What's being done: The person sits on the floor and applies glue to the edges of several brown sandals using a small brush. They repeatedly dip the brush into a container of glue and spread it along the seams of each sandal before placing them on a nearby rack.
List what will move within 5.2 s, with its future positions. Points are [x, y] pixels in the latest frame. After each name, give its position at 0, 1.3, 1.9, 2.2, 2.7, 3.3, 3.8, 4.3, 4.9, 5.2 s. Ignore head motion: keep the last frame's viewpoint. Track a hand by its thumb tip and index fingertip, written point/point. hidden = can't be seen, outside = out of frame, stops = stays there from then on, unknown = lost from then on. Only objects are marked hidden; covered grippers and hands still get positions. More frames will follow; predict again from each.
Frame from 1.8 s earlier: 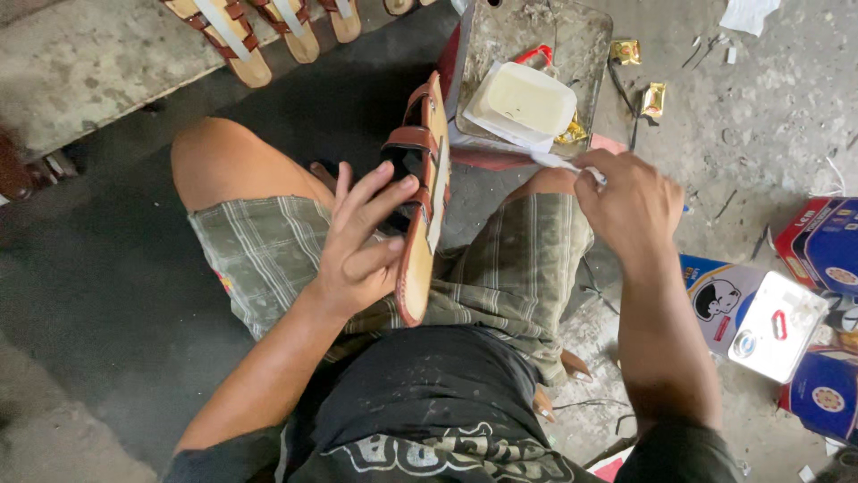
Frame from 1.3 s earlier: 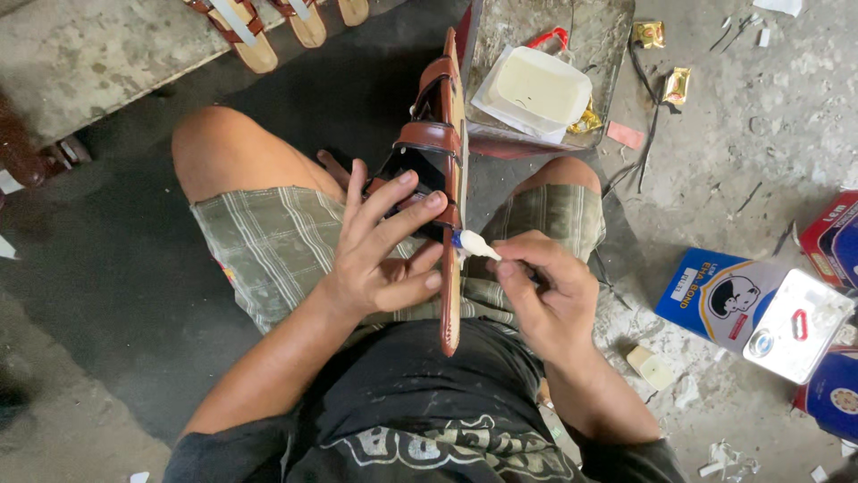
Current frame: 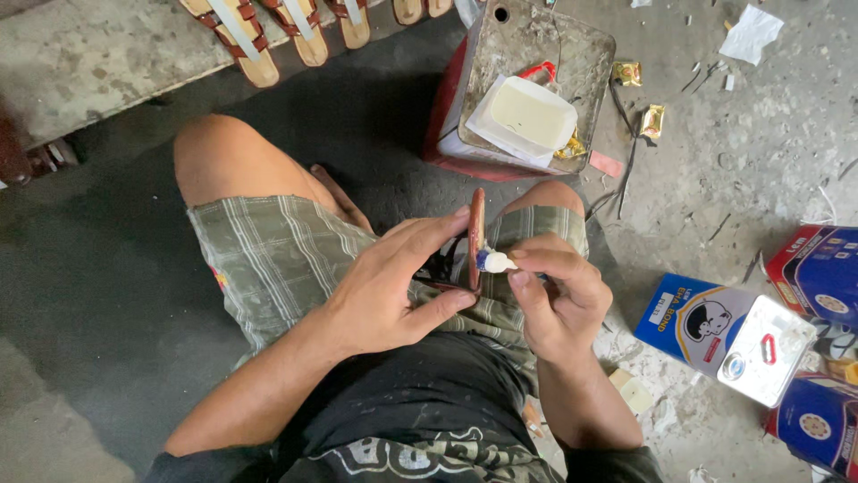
small white and blue glue brush: [507, 264] [521, 246] [517, 268] [513, 267] [518, 301] [579, 131] [500, 276] [497, 289] [500, 288] [496, 307]
brown strapped sandal with tan sole: [475, 241] [470, 269] [467, 266] [469, 263] [462, 243] [435, 269] [439, 240] [446, 244] [448, 241] [444, 234]
left hand: [466, 304]/[460, 215] [465, 278]/[471, 179] [459, 262]/[463, 175] [458, 258]/[464, 172] [449, 253]/[446, 165] [382, 237]/[439, 218] [436, 290]/[417, 164] [444, 296]/[425, 166] [448, 294]/[429, 163] [442, 285]/[423, 157]
right hand: [517, 271]/[522, 261] [532, 252]/[540, 246] [536, 267]/[538, 260] [523, 268]/[529, 265] [537, 296]/[538, 286] [583, 130]/[580, 121] [516, 281]/[515, 271] [509, 290]/[511, 284] [512, 287]/[514, 281] [507, 302]/[509, 293]

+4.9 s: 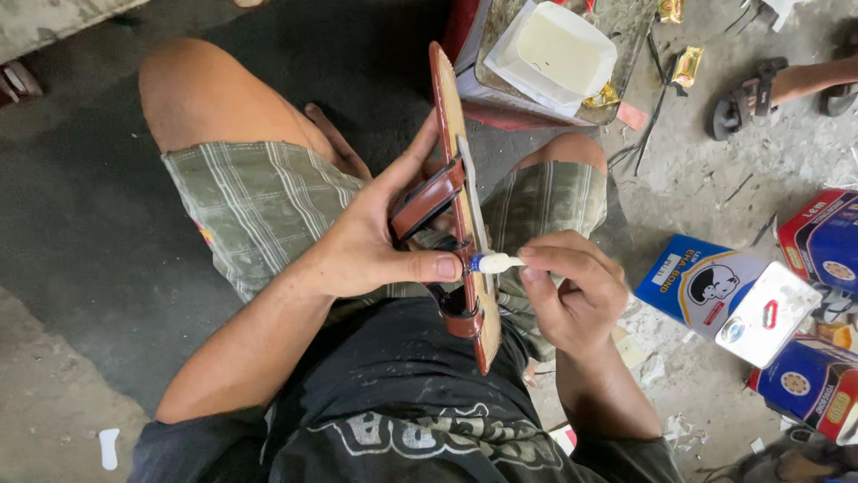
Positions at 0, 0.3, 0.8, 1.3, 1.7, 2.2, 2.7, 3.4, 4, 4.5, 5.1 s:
small white and blue glue brush: [512, 262] [507, 282] [515, 285] [593, 194] [672, 157] [692, 165] [292, 108] [446, 172] [444, 156] [467, 162] [455, 177]
brown strapped sandal with tan sole: [460, 208] [458, 200] [460, 195] [450, 178] [467, 197] [491, 226] [268, 197] outside outside outside outside
brown strapped sandal with tan sole: hidden hidden hidden hidden hidden hidden outside outside outside outside [64, 65]
left hand: [458, 270]/[441, 113] [453, 260]/[434, 105] [451, 253]/[437, 101] [443, 270]/[430, 121] [458, 262]/[445, 188] [385, 234]/[397, 175] [246, 223]/[96, 175] outside outside outside [57, 135]/[22, 131]
right hand: [525, 261]/[529, 254] [519, 277]/[522, 268] [528, 279]/[537, 270] [569, 215]/[547, 217] [621, 198]/[600, 160] [542, 291]/[590, 189] [212, 215]/[296, 163] [407, 174]/[422, 176] [406, 163]/[415, 158] [432, 163]/[441, 170] [417, 174]/[432, 185]

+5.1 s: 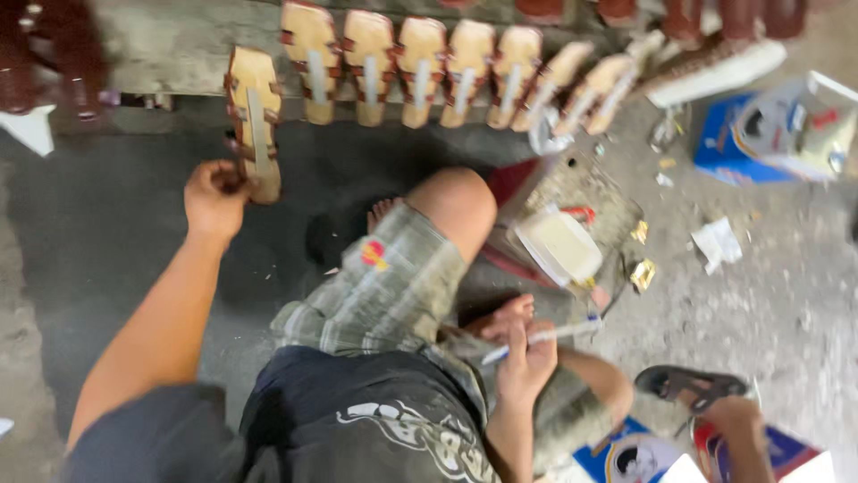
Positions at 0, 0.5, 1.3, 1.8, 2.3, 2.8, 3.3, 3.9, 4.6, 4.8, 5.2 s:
small white and blue glue brush: [543, 337] [597, 351] [663, 367] [636, 367] [640, 370] [573, 336] [624, 346] [631, 286] [618, 350] [622, 355] [643, 380]
brown strapped sandal with tan sole: [255, 123] [485, 215] [567, 270] [543, 271] [549, 262] [479, 235] [490, 276] [506, 287] [542, 286] [550, 289] [553, 299]
left hand: [254, 180]/[232, 168] [533, 360]/[512, 334] [788, 278]/[826, 237] outside outside [563, 203]/[594, 193] [578, 278]/[582, 216] [584, 337]/[592, 260] [582, 355]/[608, 330] [594, 357]/[626, 347] [600, 368]/[634, 350]
right hand: [516, 323]/[522, 335] [536, 351]/[564, 355] [613, 357]/[634, 369] [591, 358]/[612, 370] [597, 353]/[614, 368] [555, 342]/[545, 345] [602, 345]/[603, 350] [631, 291]/[630, 281] [622, 371]/[626, 358] [624, 373]/[632, 360] [646, 391]/[656, 382]

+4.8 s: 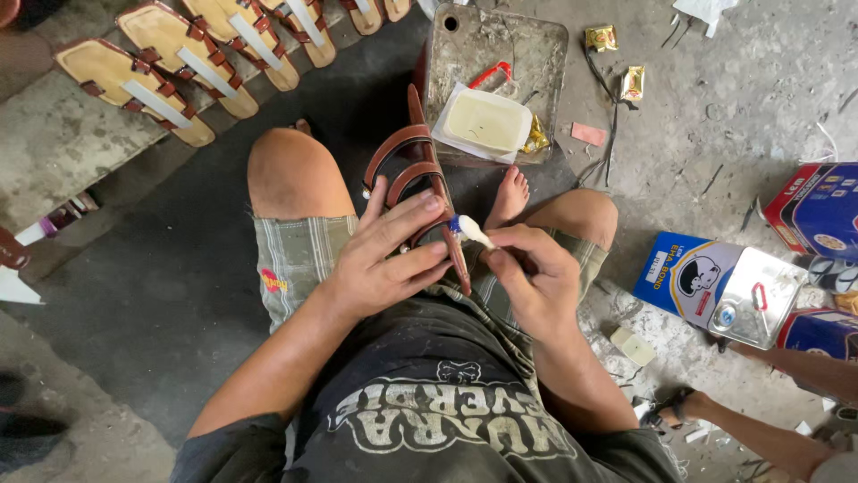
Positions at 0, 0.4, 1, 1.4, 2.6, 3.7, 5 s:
small white and blue glue brush: [483, 239] [491, 263] [490, 256] [493, 249] [492, 285] [493, 265] [514, 130]
brown strapped sandal with tan sole: [436, 190] [438, 200] [452, 225] [460, 256] [450, 279] [436, 296] [410, 261]
left hand: [447, 261]/[441, 246] [452, 272]/[443, 248] [454, 291]/[445, 243] [458, 310]/[446, 237] [438, 318]/[439, 188] [420, 251]/[442, 175] [378, 225]/[389, 180]
right hand: [495, 254]/[494, 238] [502, 271]/[500, 260] [499, 268]/[503, 256] [503, 259]/[508, 249] [505, 278]/[510, 269] [514, 260]/[519, 252] [514, 131]/[514, 126]

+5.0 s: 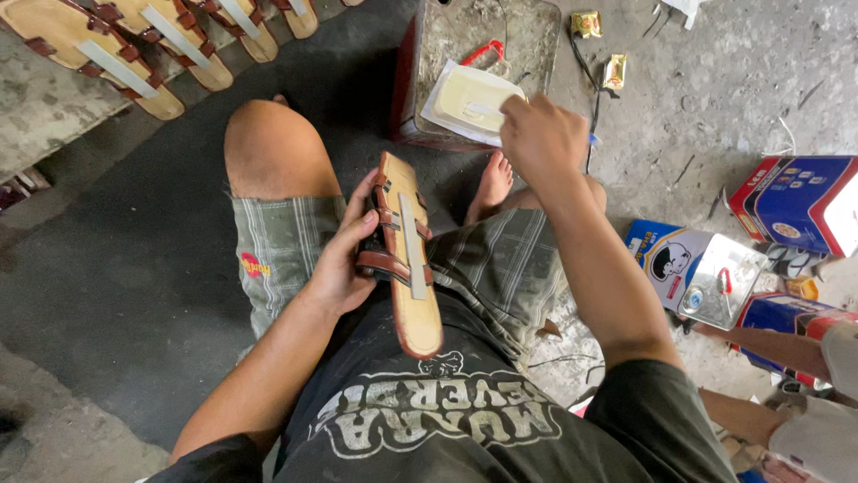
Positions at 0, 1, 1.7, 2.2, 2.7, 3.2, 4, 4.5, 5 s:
small white and blue glue brush: [509, 118] [478, 264] [484, 264] [468, 307] [516, 132] [534, 157] [472, 262] [476, 284] [486, 293]
brown strapped sandal with tan sole: [406, 252] [437, 281] [437, 276] [418, 261] [438, 311] [408, 246] [422, 239] [416, 234] [410, 221]
left hand: [375, 215]/[384, 168] [426, 271]/[416, 185] [427, 261]/[407, 179] [391, 253]/[381, 165] [379, 343]/[433, 219] [363, 282]/[370, 155] [413, 289]/[368, 144] [412, 279]/[361, 142] [409, 262]/[345, 139]
right hand: [510, 119]/[509, 114] [491, 260]/[492, 252] [500, 263]/[500, 254] [482, 303]/[481, 294] [518, 133]/[517, 123] [527, 159]/[529, 149] [484, 258]/[487, 252] [487, 276]/[492, 268] [499, 284]/[500, 276]

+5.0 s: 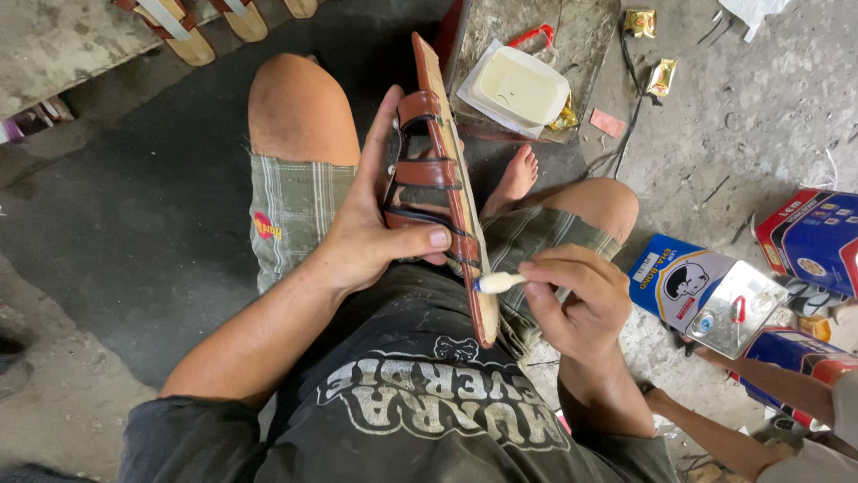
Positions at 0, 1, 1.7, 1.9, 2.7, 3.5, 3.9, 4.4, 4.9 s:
small white and blue glue brush: [513, 279] [515, 267] hidden hidden hidden [583, 163] [495, 274] [504, 286] [508, 270]
brown strapped sandal with tan sole: [449, 192] [453, 185] [502, 190] [484, 178] [463, 194] [445, 203] [469, 213] [472, 205] [483, 244]
left hand: [445, 235]/[391, 92] [446, 228]/[391, 86] [505, 220]/[446, 122] [491, 212]/[462, 149] [468, 231]/[450, 156] [440, 233]/[416, 224] [463, 255]/[457, 263] [463, 246]/[472, 247] [474, 274]/[471, 236]
right hand: [527, 272]/[531, 263] [530, 270]/[536, 261] [518, 184]/[532, 156] [507, 173]/[516, 145] [570, 180]/[584, 155] [590, 170]/[588, 160] [515, 275]/[513, 265] [516, 289]/[520, 282] [520, 276]/[526, 269]

